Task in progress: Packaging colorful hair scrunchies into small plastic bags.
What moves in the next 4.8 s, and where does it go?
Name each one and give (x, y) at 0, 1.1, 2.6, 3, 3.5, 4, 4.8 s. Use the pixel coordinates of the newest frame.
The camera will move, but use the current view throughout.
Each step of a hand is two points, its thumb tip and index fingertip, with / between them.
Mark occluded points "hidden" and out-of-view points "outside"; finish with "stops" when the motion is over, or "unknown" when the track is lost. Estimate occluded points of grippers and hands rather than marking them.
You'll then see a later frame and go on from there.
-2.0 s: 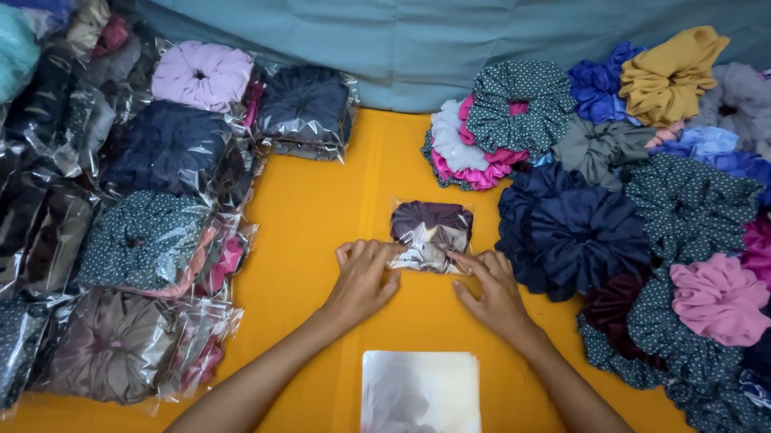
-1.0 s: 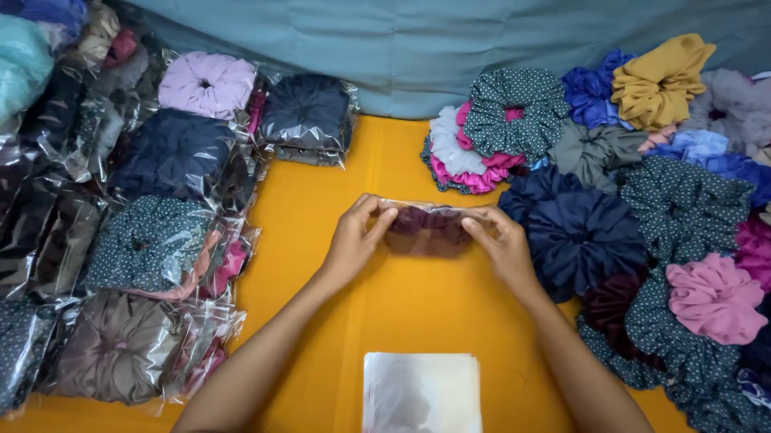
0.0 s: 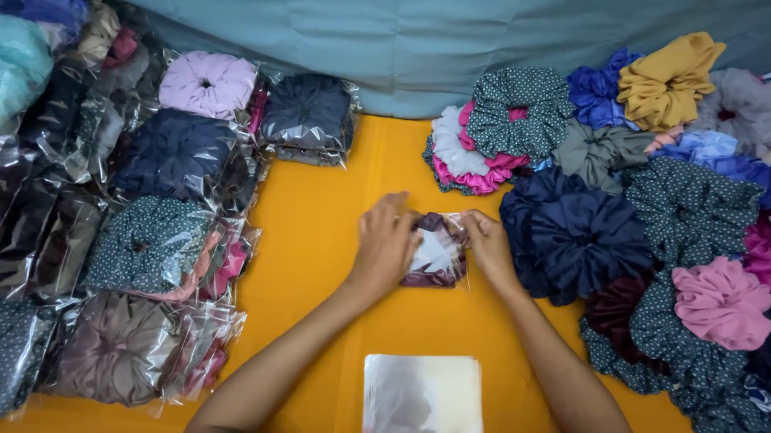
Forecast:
maroon scrunchie in clear bag: (432, 250) (423, 249) (422, 248) (423, 248) (421, 247) (423, 251) (414, 248)
left hand: (420, 233)/(418, 219) (426, 248)/(431, 211) (423, 245)/(418, 208) (422, 246)/(417, 207) (386, 220)/(378, 199) (383, 220)/(378, 217) (373, 209)/(366, 206)
right hand: (464, 215)/(456, 223) (427, 254)/(434, 217) (426, 251)/(436, 215) (428, 253)/(438, 216) (430, 251)/(440, 213) (440, 249)/(464, 204) (440, 244)/(455, 221)

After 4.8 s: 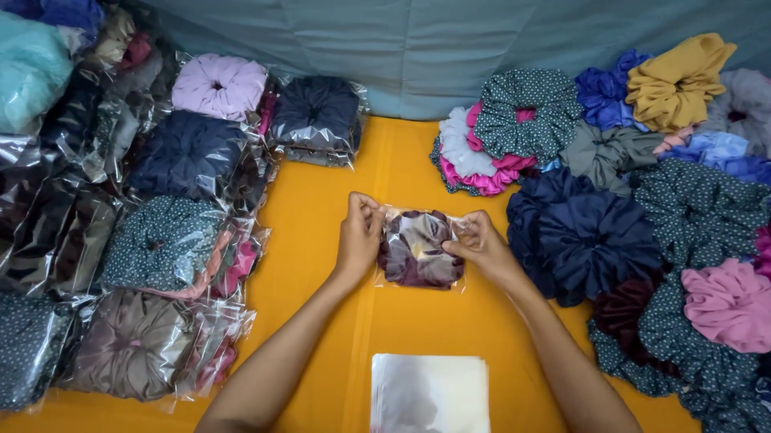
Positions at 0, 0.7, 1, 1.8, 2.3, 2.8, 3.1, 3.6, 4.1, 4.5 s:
maroon scrunchie in clear bag: (420, 249) (384, 202) (339, 133) (307, 96) (311, 95) (315, 94) (308, 98) stops
teal polka-dot scrunchie: (528, 114) (528, 114) (528, 114) (528, 114) (528, 114) (528, 114) (528, 114) (544, 109) (537, 113) (510, 148)
left hand: (379, 210)/(373, 207) (363, 188)/(343, 163) (314, 114)/(294, 86) (272, 76)/(264, 58) (330, 86)/(309, 61) (333, 84)/(316, 58) (387, 89)/(392, 67) (542, 84)/(514, 61) (553, 94)/(526, 85) (491, 151)/(502, 74)
right hand: (446, 245)/(462, 223) (408, 194)/(422, 157) (365, 122)/(382, 85) (327, 88)/(337, 59) (339, 90)/(347, 62) (366, 120)/(370, 84) (472, 136)/(474, 106) (541, 157)/(566, 125) (540, 149)/(558, 125) (521, 153)/(548, 109)

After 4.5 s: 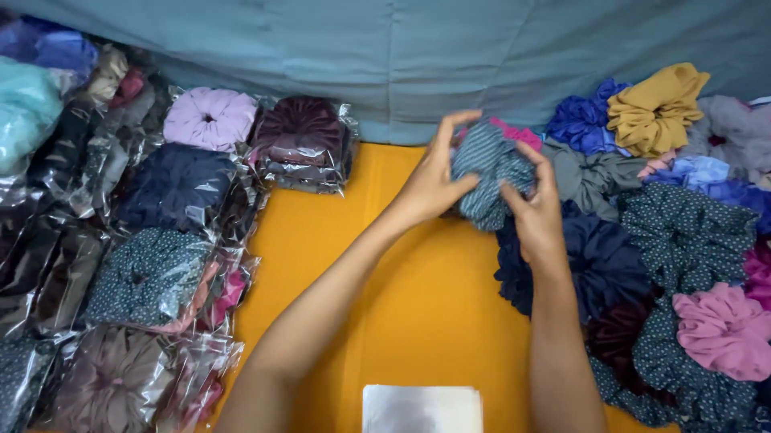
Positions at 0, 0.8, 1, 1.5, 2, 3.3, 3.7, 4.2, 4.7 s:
teal polka-dot scrunchie: (492, 174) (425, 261) (422, 260) (428, 265) (428, 264) (424, 263) stops
left hand: (472, 178)/(479, 108) (395, 269)/(396, 258) (397, 265)/(399, 246) (409, 287)/(409, 258) (374, 280)/(404, 269) (402, 307)/(402, 293) (399, 305)/(405, 288) (396, 297)/(399, 293) (393, 302)/(401, 290)
right hand: (502, 179)/(524, 138) (445, 258)/(466, 217) (439, 265)/(455, 249) (446, 250)/(451, 204) (411, 306)/(401, 284) (404, 317)/(405, 300) (422, 302)/(427, 296) (435, 296)/(434, 293) (429, 299)/(432, 293)

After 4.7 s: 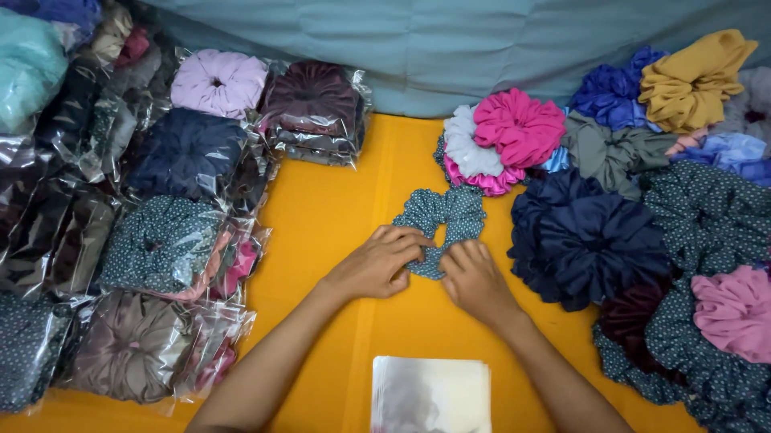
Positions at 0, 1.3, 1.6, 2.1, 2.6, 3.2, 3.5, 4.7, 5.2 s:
left hand: (407, 276)/(415, 264) (406, 272)/(420, 259) (428, 274)/(427, 262) (412, 265)/(419, 258) (414, 258)/(414, 256) (415, 262)/(416, 262) (423, 280)/(427, 259) (426, 266)/(414, 259) (421, 269)/(414, 264)
right hand: (443, 274)/(445, 268) (452, 273)/(448, 263) (418, 285)/(428, 267) (443, 280)/(442, 266) (454, 272)/(453, 267) (453, 267)/(452, 265) (430, 285)/(436, 269) (430, 283)/(441, 269) (460, 265)/(456, 264)

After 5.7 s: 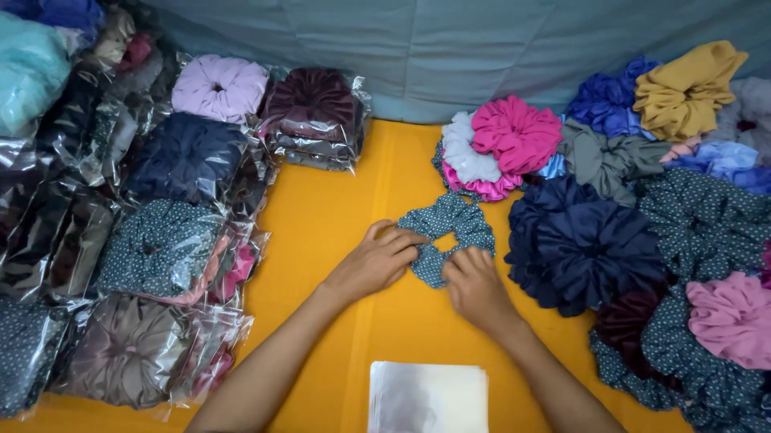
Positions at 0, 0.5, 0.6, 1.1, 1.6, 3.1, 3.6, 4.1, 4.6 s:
left hand: (408, 262)/(412, 260) (410, 257)/(411, 258) (409, 258)/(417, 258) (412, 259)/(414, 258) (421, 270)/(418, 263) (420, 262)/(421, 258) (415, 278)/(423, 261) (401, 277)/(421, 260) (404, 275)/(420, 266)
right hand: (450, 278)/(447, 275) (427, 294)/(425, 278) (431, 282)/(430, 271) (451, 279)/(452, 277) (420, 289)/(434, 270) (455, 271)/(450, 274) (444, 282)/(439, 270) (421, 294)/(427, 279) (438, 287)/(435, 276)

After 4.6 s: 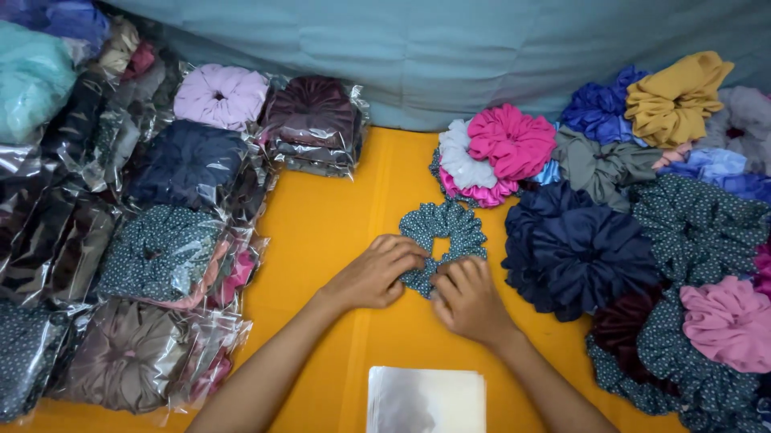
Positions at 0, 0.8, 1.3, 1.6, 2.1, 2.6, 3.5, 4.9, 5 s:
teal polka-dot scrunchie: (441, 248) (446, 246) (442, 252) (444, 253) (444, 253) (444, 253) (465, 303) (424, 319) (424, 320)
clear plastic bag: hidden hidden hidden (426, 403) (426, 404) (426, 376) (412, 250) (401, 230) (400, 230)
left hand: (402, 281)/(418, 272) (401, 270)/(423, 264) (412, 287)/(421, 281) (412, 377)/(423, 337) (409, 386)/(421, 351) (412, 339)/(416, 344) (396, 207)/(401, 208) (399, 264)/(407, 262) (398, 270)/(414, 266)
right hand: (436, 292)/(433, 282) (420, 296)/(424, 278) (444, 292)/(443, 289) (458, 381)/(448, 356) (459, 378)/(456, 368) (461, 293)/(455, 283) (468, 294)/(450, 286) (426, 307)/(402, 291) (425, 306)/(401, 290)

